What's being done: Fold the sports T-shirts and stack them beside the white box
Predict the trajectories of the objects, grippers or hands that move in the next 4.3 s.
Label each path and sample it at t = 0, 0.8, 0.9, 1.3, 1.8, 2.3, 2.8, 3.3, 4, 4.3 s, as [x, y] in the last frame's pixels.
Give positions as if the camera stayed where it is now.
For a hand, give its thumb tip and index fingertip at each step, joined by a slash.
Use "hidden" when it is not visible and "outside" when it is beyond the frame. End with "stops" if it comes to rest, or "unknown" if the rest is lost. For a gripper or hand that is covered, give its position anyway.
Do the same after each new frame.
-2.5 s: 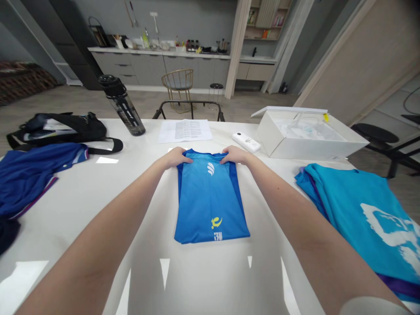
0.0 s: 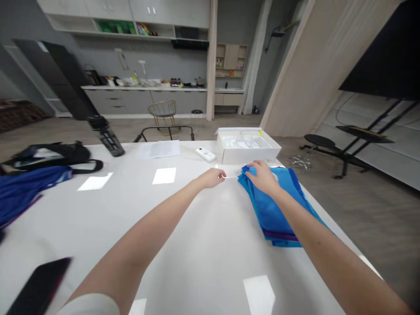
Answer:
navy T-shirt with patterned shoulders: hidden outside outside outside [72, 205] [175, 215] [165, 217] [159, 215] [157, 218] [151, 204]
left hand: [223, 180]/[226, 178] outside outside outside outside [122, 207]/[137, 178] [90, 194]/[104, 158] [53, 199]/[83, 149] [10, 161]/[29, 178] unknown
right hand: [248, 172]/[248, 168] [25, 253]/[25, 257] [12, 256]/[12, 260] outside outside [198, 189]/[193, 182] [196, 192]/[195, 180] [194, 198]/[197, 189] [204, 213]/[209, 197] [229, 141]/[230, 141]

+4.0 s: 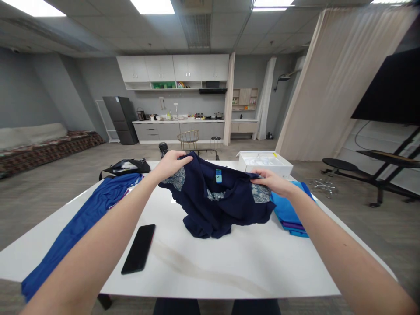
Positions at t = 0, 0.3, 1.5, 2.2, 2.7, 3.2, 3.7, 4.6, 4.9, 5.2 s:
navy T-shirt with patterned shoulders: [213, 199] [214, 189] [217, 235] [210, 220] [209, 224] [209, 223] [211, 219] [212, 215] stops
left hand: [191, 157]/[188, 165] [182, 139]/[181, 143] [183, 147]/[180, 151] [192, 173]/[190, 174] [201, 186]/[197, 181] [205, 181]/[206, 178] [213, 180]/[210, 181] [225, 183]/[223, 177] stops
right hand: [250, 181]/[250, 179] [260, 153]/[259, 154] [249, 147]/[245, 145] [223, 174]/[223, 172] [213, 185]/[215, 181] [214, 184]/[217, 179] [219, 181]/[220, 179] [237, 178]/[236, 179] [230, 177]/[231, 180] [236, 179]/[238, 178]

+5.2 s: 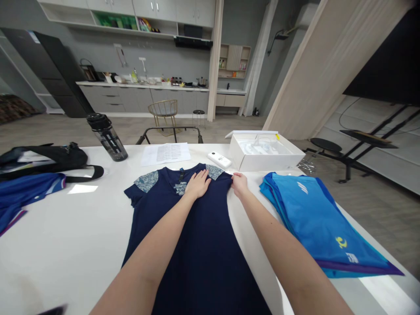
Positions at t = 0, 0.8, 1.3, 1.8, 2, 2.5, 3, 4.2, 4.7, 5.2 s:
navy T-shirt with patterned shoulders: [192, 234] [191, 236] [192, 234] [191, 242] [189, 249] [186, 266] [180, 287] [189, 262] [187, 255] [186, 257]
left hand: [210, 179]/[208, 171] [210, 176]/[211, 170] [216, 180]/[216, 175] [199, 191]/[198, 179] [188, 202]/[185, 189] [177, 249]/[174, 227] outside/[163, 291] [172, 188]/[169, 180] [162, 183]/[159, 175] [161, 183]/[156, 175]
right hand: [228, 175]/[230, 172] [228, 173]/[228, 164] [223, 177]/[227, 167] [208, 190]/[207, 181] [201, 202]/[203, 189] [200, 238]/[202, 217] outside/[204, 277] [196, 184]/[203, 177] [206, 176]/[214, 171] [203, 177]/[211, 171]

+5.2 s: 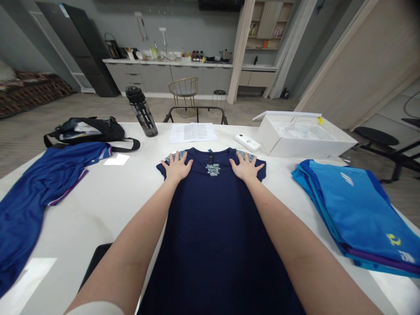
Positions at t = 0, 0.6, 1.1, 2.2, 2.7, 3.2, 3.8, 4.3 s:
navy T-shirt with patterned shoulders: [213, 226] [215, 236] [219, 245] [220, 260] [217, 244] [217, 250] [197, 246] [207, 235]
left hand: [191, 159]/[185, 152] [214, 195]/[207, 180] [209, 254]/[203, 226] outside outside outside outside unknown
right hand: [232, 158]/[239, 152] [224, 193]/[229, 180] [242, 257]/[243, 228] [266, 195]/[267, 186] [257, 166]/[261, 165] [242, 146]/[244, 146] [200, 150]/[201, 148] [209, 156]/[208, 155]

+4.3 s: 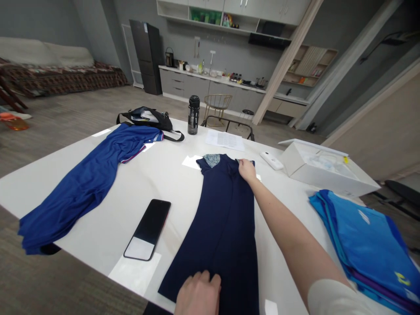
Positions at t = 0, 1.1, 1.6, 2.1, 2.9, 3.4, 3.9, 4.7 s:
navy T-shirt with patterned shoulders: [222, 227] [220, 234] [224, 234] [236, 229] [236, 228] stops
right hand: [239, 162]/[237, 162] [197, 165]/[205, 162] [215, 157]/[215, 156] unknown

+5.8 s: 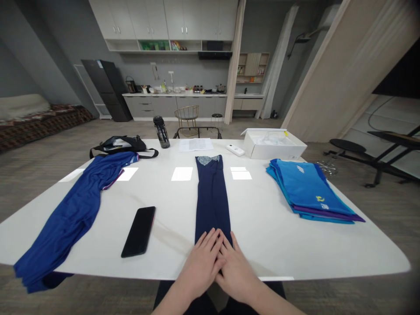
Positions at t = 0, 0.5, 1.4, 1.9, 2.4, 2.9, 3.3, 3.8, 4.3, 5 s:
navy T-shirt with patterned shoulders: [213, 206] [213, 212] [213, 193] [212, 183] [213, 184] [213, 182] [213, 183] [211, 178] [211, 181] [212, 186]
left hand: [222, 259]/[226, 235] [216, 297]/[231, 264] [210, 182]/[211, 181] [207, 161]/[207, 161] [206, 161]/[207, 160] [205, 159]/[206, 154] [211, 169]/[211, 163] [212, 189]/[211, 179] [214, 207]/[211, 194] [206, 167]/[199, 164]
right hand: [214, 268]/[204, 239] [219, 284]/[210, 267] [221, 183]/[218, 180] [215, 162]/[213, 160] [215, 162]/[213, 159] [215, 159]/[214, 155] [212, 167]/[211, 162] [214, 186]/[214, 177] [217, 204]/[216, 193] [216, 167]/[224, 169]

